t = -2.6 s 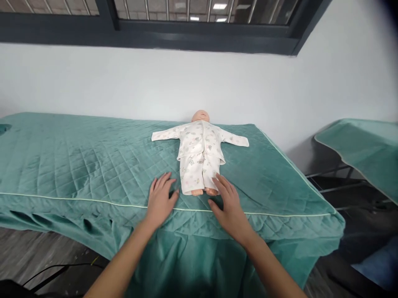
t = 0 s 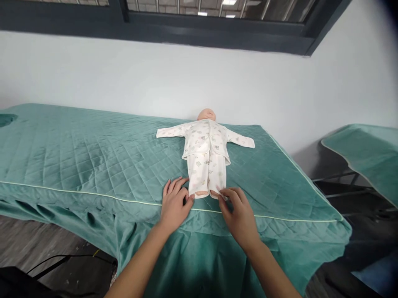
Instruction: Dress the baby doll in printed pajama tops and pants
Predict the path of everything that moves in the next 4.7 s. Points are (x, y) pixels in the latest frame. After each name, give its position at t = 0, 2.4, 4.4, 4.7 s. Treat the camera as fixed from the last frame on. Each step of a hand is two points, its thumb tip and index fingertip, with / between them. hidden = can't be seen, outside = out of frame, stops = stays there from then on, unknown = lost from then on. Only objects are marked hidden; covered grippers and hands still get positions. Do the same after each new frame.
left hand: (192, 194)/(188, 201) (48, 285)/(33, 272) unknown

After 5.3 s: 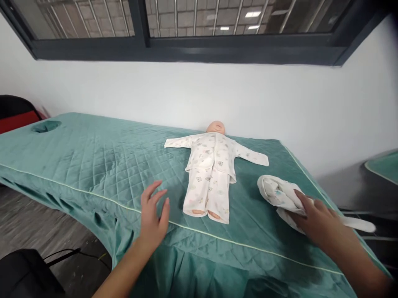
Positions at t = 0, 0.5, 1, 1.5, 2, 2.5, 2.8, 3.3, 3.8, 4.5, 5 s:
left hand: (166, 200)/(166, 190) (214, 135)/(218, 133) (215, 135)/(220, 133) (215, 136)/(222, 132) (216, 140)/(220, 139) (217, 139)/(220, 138) (217, 141)/(219, 139) (218, 142)/(222, 142) (211, 137)/(215, 137) (216, 151)/(216, 152) (217, 152)/(215, 153)

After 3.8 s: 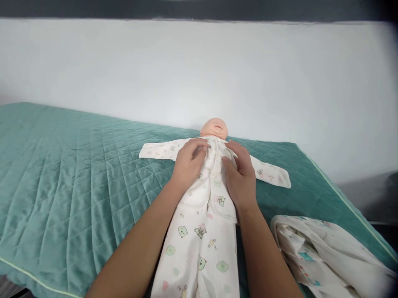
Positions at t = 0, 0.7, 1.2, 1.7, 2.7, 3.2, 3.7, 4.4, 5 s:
printed pajama top: (210, 179) (210, 179) (210, 179) (210, 179) (210, 179) (210, 179) (209, 184) (212, 160) (182, 174)
left hand: (205, 148)/(212, 149) (213, 175)/(212, 177) (214, 176)/(210, 178) (209, 175)/(210, 178) (210, 173)/(214, 170) (215, 178)/(214, 173) (217, 175)/(212, 174) (192, 145)/(187, 149) (182, 148)/(183, 150)
right hand: (227, 158)/(224, 147) (223, 158)/(218, 173) (221, 159)/(217, 174) (216, 163)/(215, 179) (220, 159)/(217, 173) (219, 160)/(214, 172) (210, 172)/(215, 177) (247, 154)/(248, 162) (233, 159)/(236, 158)

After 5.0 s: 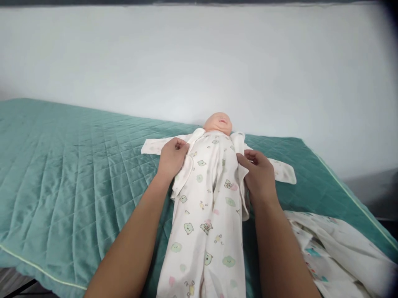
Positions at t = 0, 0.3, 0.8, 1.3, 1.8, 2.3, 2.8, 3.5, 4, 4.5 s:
baby doll: (212, 168) (212, 168) (212, 168) (212, 168) (210, 163) (223, 166) (220, 169) (217, 168) (212, 166) (215, 169)
printed pajama top: (185, 170) (175, 163) (175, 173) (174, 164) (175, 171) (182, 167) (183, 170) (179, 177) (251, 192) (247, 185)
left hand: (185, 144)/(185, 146) (165, 142)/(168, 141) (185, 139)/(187, 135) (172, 137)/(174, 134) (174, 137)/(176, 135) (164, 137)/(171, 132) (167, 141)/(172, 129) (182, 142)/(187, 133) (178, 144)/(182, 134) (243, 152)/(239, 153)
right hand: (237, 154)/(241, 153) (255, 160)/(255, 153) (243, 153)/(237, 145) (262, 152)/(254, 147) (178, 146)/(179, 143) (188, 137)/(188, 134) (182, 139)/(182, 135) (252, 153)/(246, 145) (248, 152)/(249, 148) (251, 153)/(252, 150)

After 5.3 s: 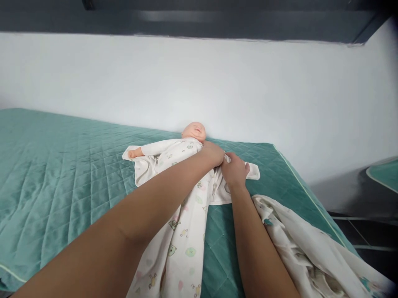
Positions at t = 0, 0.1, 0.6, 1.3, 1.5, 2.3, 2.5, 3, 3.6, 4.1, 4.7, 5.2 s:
baby doll: (188, 167) (188, 168) (184, 167) (172, 164) (174, 164) (185, 166) (184, 167) (186, 163) stops
printed pajama top: (218, 186) (218, 186) (219, 183) (211, 174) (214, 176) (138, 170) stops
printed pajama pants: (180, 230) (180, 230) (180, 230) (180, 230) (180, 230) (164, 203) (162, 203) (155, 218) (156, 219) (158, 230) (156, 244) (155, 246)
left hand: (216, 164)/(218, 159) (214, 165)/(217, 161) (213, 161)/(215, 156) (197, 148)/(202, 143) (202, 150)/(208, 143) (180, 147)/(180, 136) (178, 146)/(181, 139) (172, 155)/(177, 154) (170, 153)/(173, 157) (163, 163)/(158, 177) (163, 173)/(159, 184) (164, 173)/(159, 185)
right hand: (223, 156)/(223, 154) (224, 156)/(223, 154) (230, 155)/(228, 154) (236, 156)/(235, 155) (243, 160)/(246, 152) (196, 153)/(201, 142) (191, 155)/(200, 142) (188, 162)/(193, 144) (188, 164)/(191, 162) (188, 168)/(199, 171) (185, 187)/(199, 192) (189, 193)/(204, 213)

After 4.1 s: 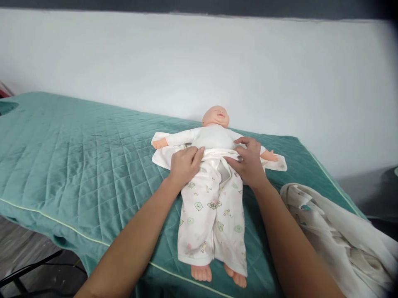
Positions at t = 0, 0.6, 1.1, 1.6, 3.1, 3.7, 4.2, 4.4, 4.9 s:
printed pajama pants: (213, 207) (213, 220) (213, 221) (215, 215) (215, 234) (215, 244) (216, 242) (215, 254) (206, 266)
left hand: (204, 149)/(196, 162) (203, 159)/(197, 169) (204, 159)/(197, 170) (206, 151)/(198, 163) (204, 178)/(203, 183) (203, 198)/(195, 213) (205, 269)/(204, 212) (202, 254)/(204, 210) (191, 247)/(196, 210)
right hand: (223, 156)/(234, 160) (225, 173)/(237, 178) (231, 179)/(246, 197) (230, 190)/(229, 178) (227, 206)/(238, 222) (229, 201)/(229, 207) (231, 210)/(232, 219) (223, 246)/(226, 245) (209, 257)/(217, 237)

